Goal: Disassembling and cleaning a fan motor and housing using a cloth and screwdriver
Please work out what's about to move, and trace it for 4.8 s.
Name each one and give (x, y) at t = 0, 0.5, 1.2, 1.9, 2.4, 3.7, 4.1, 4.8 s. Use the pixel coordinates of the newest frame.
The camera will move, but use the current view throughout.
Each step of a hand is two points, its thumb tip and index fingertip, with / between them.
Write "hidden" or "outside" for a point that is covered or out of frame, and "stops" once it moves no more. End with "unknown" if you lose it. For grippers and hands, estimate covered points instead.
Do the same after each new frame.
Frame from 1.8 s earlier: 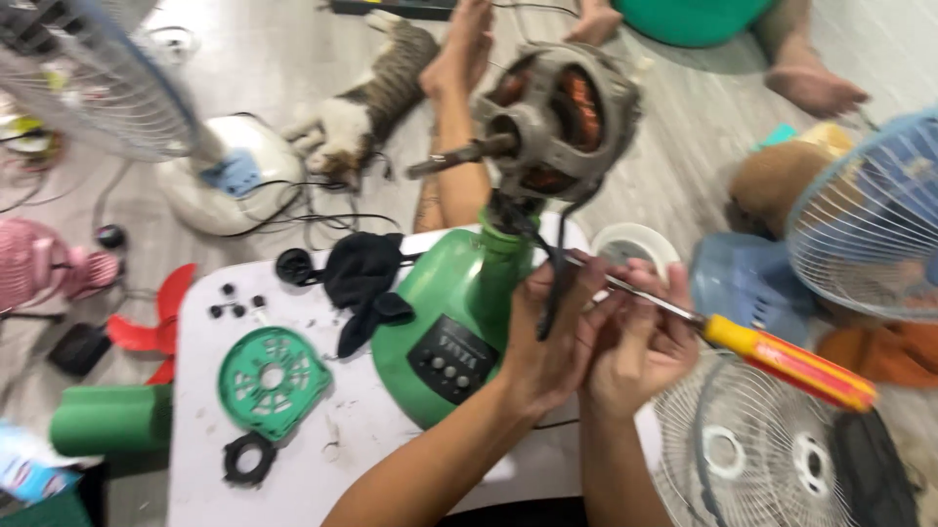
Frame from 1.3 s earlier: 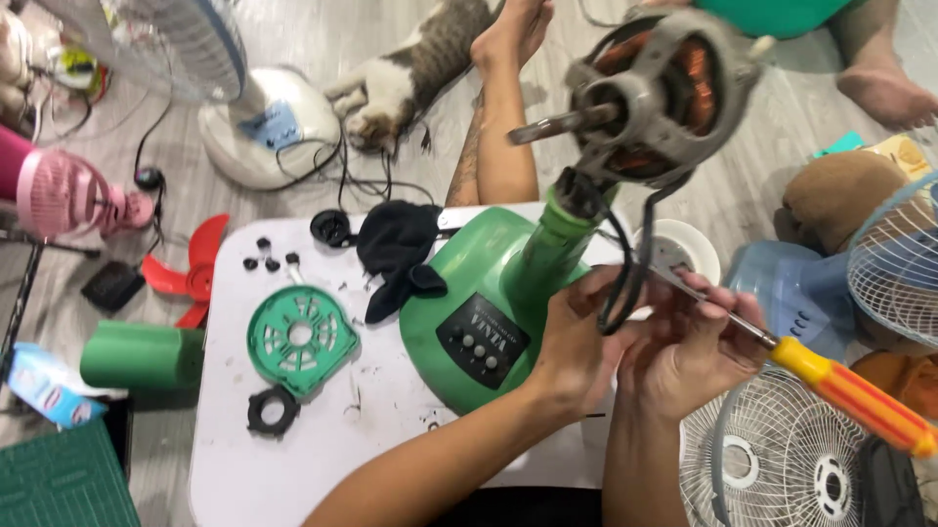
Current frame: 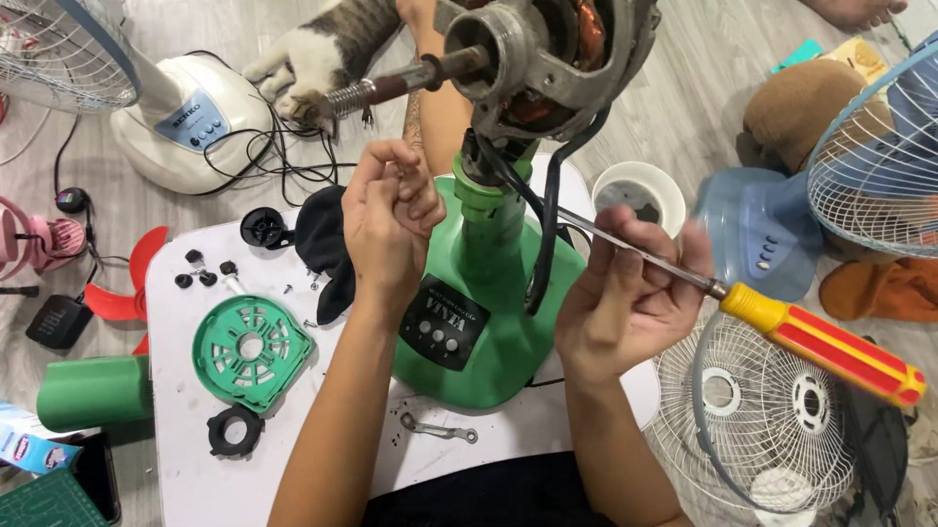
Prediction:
red and yellow screwdriver: (750, 306) (763, 299) (760, 318) (766, 311) (749, 309) (712, 358) (786, 284) (645, 291)
green fan stand with exposed motor: (492, 220) (503, 219) (508, 221) (511, 214) (510, 213) (530, 205) (535, 202) (541, 195)
left hand: (405, 174)/(412, 153) (521, 204)/(515, 109) (539, 205)/(539, 120) (544, 205)/(548, 136) (548, 207)/(548, 132) (546, 209)/(545, 148) (553, 208)/(547, 143) (565, 212)/(560, 148)
right hand: (633, 253)/(696, 230) (642, 246)/(695, 237) (660, 256)/(692, 259) (680, 260)/(677, 256) (646, 256)/(676, 251) (575, 243)/(599, 253) (646, 197)/(611, 215) (541, 200)/(549, 194)

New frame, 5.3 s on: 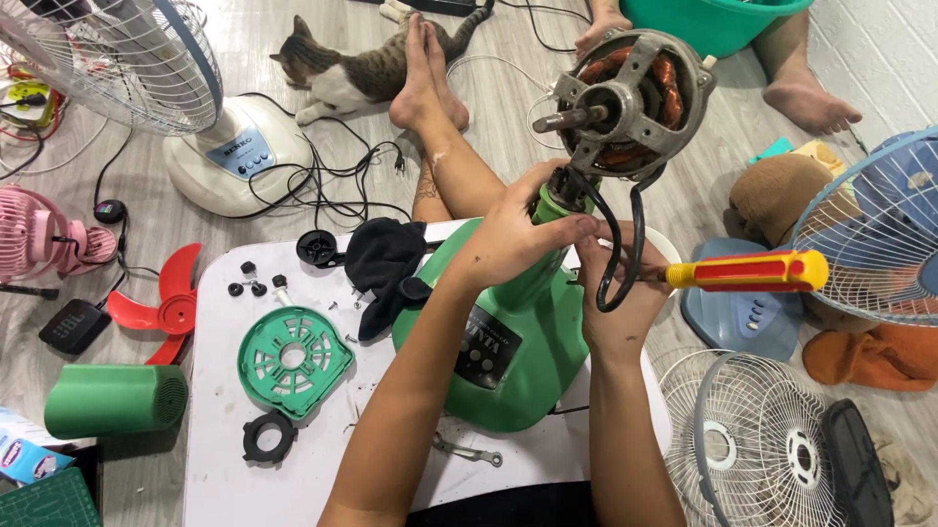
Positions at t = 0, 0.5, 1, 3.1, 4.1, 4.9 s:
green cutting mat: (44, 501) (44, 501) (44, 501) outside outside outside
left hand: (596, 233)/(586, 182) (596, 232)/(590, 180) (598, 232)/(592, 180) outside outside outside
right hand: (584, 233)/(593, 232) (592, 229)/(592, 242) (591, 228)/(591, 237) (425, 37)/(434, 39) unknown

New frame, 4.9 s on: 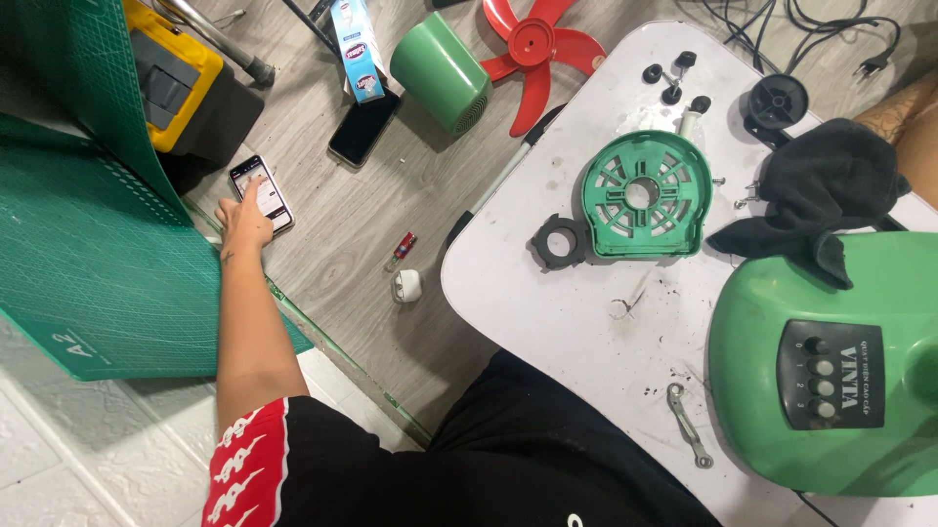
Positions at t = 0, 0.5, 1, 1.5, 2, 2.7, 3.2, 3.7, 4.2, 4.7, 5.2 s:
green fan stand with exposed motor: (897, 369) (897, 369) outside outside outside outside outside outside outside outside outside
green cutting mat: (103, 263) (109, 268) (196, 239) (725, 336) stops
left hand: (255, 217)/(260, 179) (247, 195)/(239, 158) (311, 135)/(310, 110) (380, 143)/(388, 129) (504, 129)/(518, 113) outside outside outside outside outside outside

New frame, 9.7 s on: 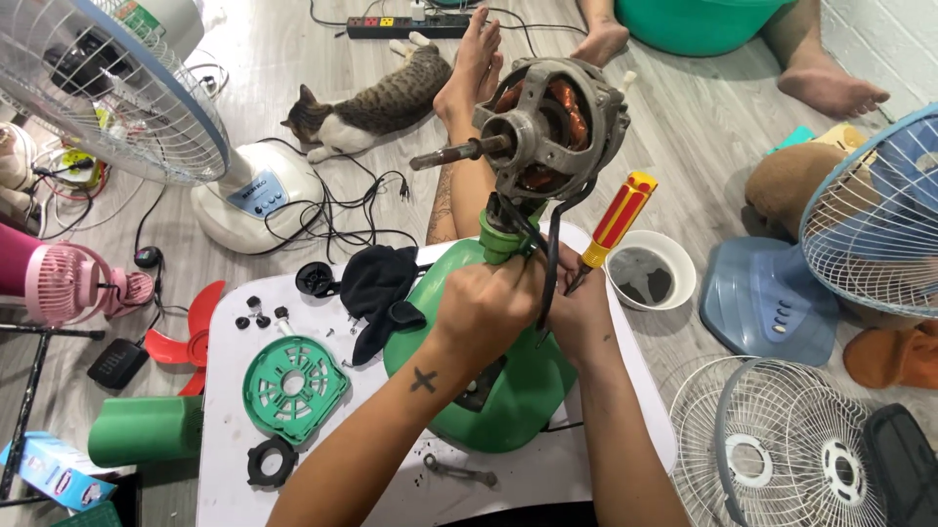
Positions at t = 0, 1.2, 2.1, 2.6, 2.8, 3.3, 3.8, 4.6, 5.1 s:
red and yellow screwdriver: (598, 249) (570, 436) stops
green fan stand with exposed motor: (503, 249) (497, 262) (503, 270) (521, 269) (524, 264) (533, 262) (531, 259) (539, 252) (540, 249)
left hand: (522, 264)/(527, 284) (537, 271)/(539, 256) (504, 293)/(499, 296) (538, 286)/(506, 243) (537, 288)/(506, 242) (540, 291)/(507, 244) stops
right hand: (526, 271)/(529, 262) (597, 438)/(575, 412) (557, 263)/(548, 291) (568, 267)/(583, 267) (564, 255)/(574, 292) (572, 249)/(591, 288) (571, 263)/(596, 266) (563, 241)/(568, 291) (562, 255)/(573, 254)

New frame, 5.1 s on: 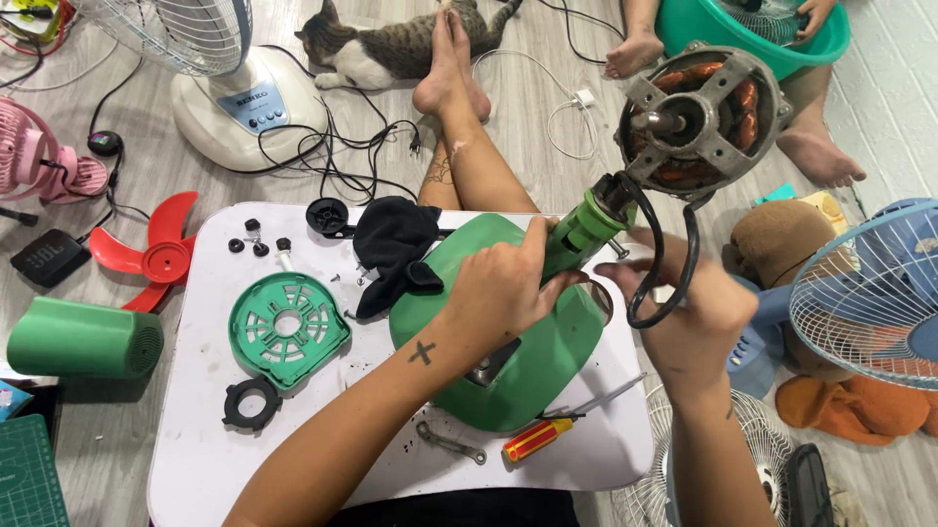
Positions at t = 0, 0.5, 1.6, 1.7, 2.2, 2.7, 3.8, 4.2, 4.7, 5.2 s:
green fan stand with exposed motor: (576, 239) (575, 239) (571, 240) (570, 240) (566, 242) (562, 242) (567, 246) (564, 234) (555, 246) (548, 246)
silver bolt: (619, 249) (614, 248) (611, 245) (611, 244) (613, 248) (612, 247) (593, 252) (591, 248) (523, 203) (522, 215)
left hand: (571, 279)/(545, 224) (575, 278)/(545, 226) (573, 277)/(542, 225) (574, 278)/(541, 224) (568, 279)/(540, 224) (567, 277)/(538, 224) (582, 272)/(566, 198) (573, 248)/(585, 246) (508, 207)/(518, 223) (509, 212)/(514, 244)
right hand: (618, 250)/(629, 252) (615, 248)/(622, 248) (618, 243)/(610, 255) (615, 245)/(618, 246) (607, 248)/(616, 254) (615, 243)/(614, 252) (597, 256)/(600, 254) (585, 256)/(591, 255) (628, 220)/(649, 204) (614, 219)/(639, 192)

